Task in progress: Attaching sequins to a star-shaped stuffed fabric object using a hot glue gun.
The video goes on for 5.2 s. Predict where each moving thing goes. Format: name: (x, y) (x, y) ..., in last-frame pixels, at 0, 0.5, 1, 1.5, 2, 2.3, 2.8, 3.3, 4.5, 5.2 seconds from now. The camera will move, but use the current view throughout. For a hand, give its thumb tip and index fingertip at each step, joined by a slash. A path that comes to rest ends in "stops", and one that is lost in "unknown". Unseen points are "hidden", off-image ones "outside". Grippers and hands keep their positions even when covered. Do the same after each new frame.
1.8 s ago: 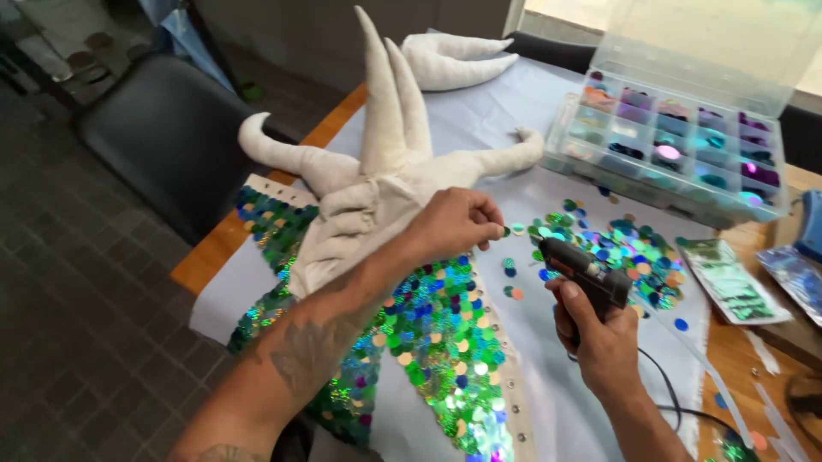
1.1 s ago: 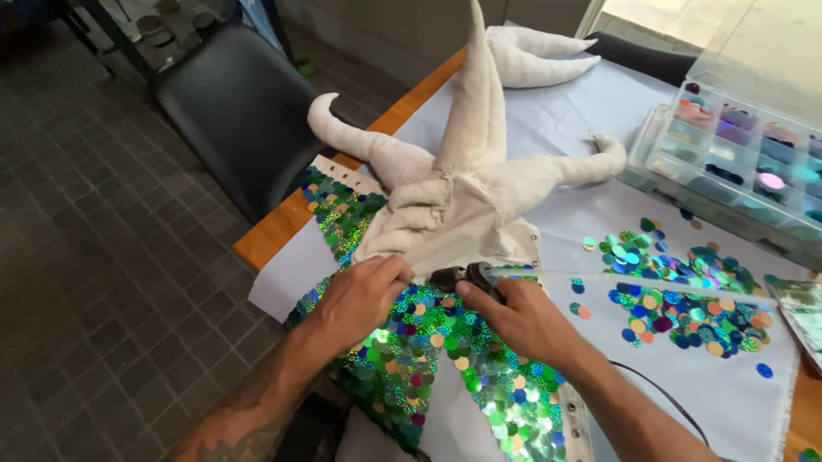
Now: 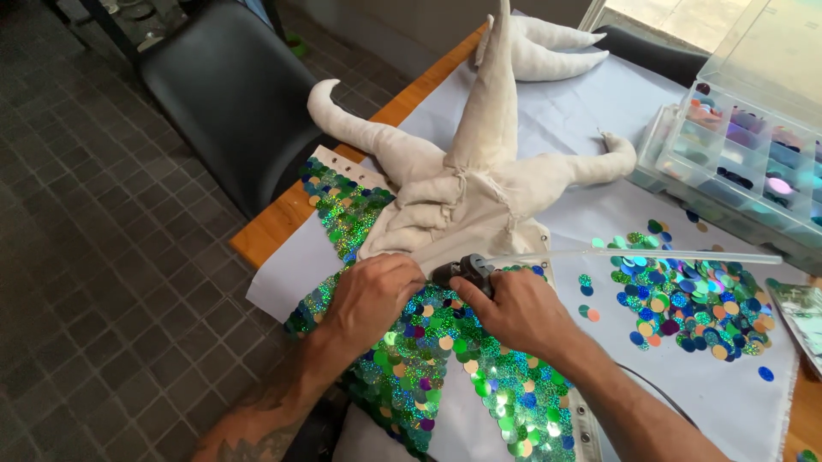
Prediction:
black hot glue gun: (467, 272) (502, 279) (526, 311) (477, 278) (465, 277) (476, 283) (539, 309) (540, 314) (628, 359) (673, 398)
left hand: (419, 284)/(418, 279) (424, 281)/(421, 278) (424, 278)/(423, 275) (421, 276)/(421, 271) (421, 277)/(419, 274) (420, 278)/(418, 273) (419, 283)/(419, 282) (415, 287)/(421, 289) (409, 303)/(428, 286) (547, 282)/(561, 271)
right hand: (457, 284)/(499, 313) (495, 288)/(497, 327) (523, 321)/(509, 359) (467, 288)/(493, 331) (452, 291)/(487, 322) (463, 296)/(487, 326) (545, 316)/(519, 349) (546, 324)/(521, 356) (645, 370)/(594, 370) (694, 419)/(632, 399)

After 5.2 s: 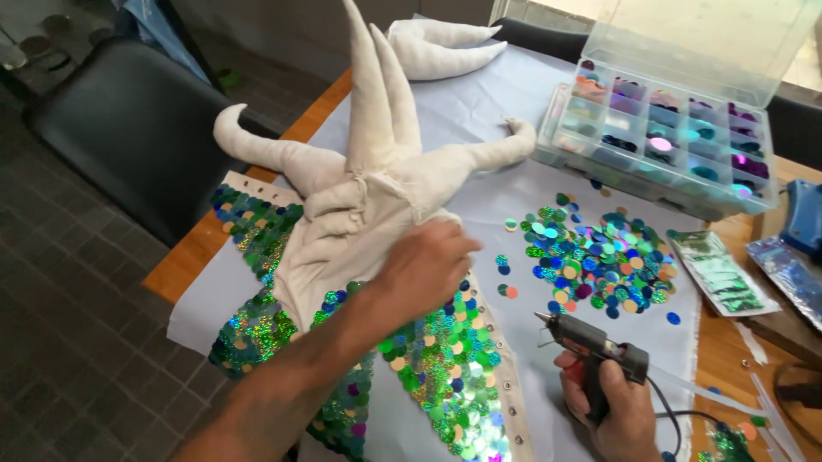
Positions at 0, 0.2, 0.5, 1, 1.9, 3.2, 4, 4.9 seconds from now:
black hot glue gun: (597, 349) (594, 350) (591, 350) (588, 349) (539, 325) (372, 259) stops
green sequin: hidden hidden hidden hidden (384, 283) hidden hidden (332, 274)
left hand: (463, 260)/(474, 248) (513, 225)/(520, 212) (514, 222)/(524, 217) (528, 229)/(537, 219) (377, 287)/(386, 277) (318, 269)/(326, 259) (309, 273)/(314, 256) (327, 271)/(325, 265)
right hand: (614, 365)/(565, 357) (611, 364)/(564, 356) (605, 364)/(562, 356) (602, 363)/(558, 358) (549, 334)/(511, 338) (361, 270)/(395, 296) (365, 275)/(410, 296) (361, 276)/(396, 295)

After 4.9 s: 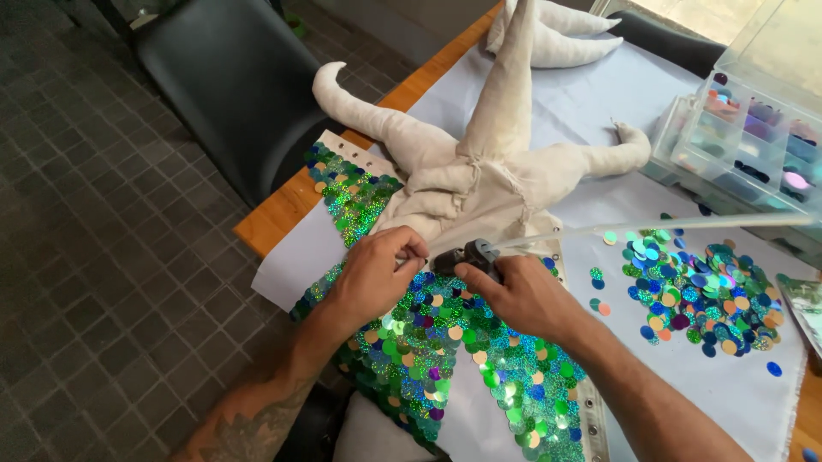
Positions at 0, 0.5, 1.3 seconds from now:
right hand: (461, 271)/(485, 296) (464, 275)/(505, 306) (464, 275)/(493, 301)

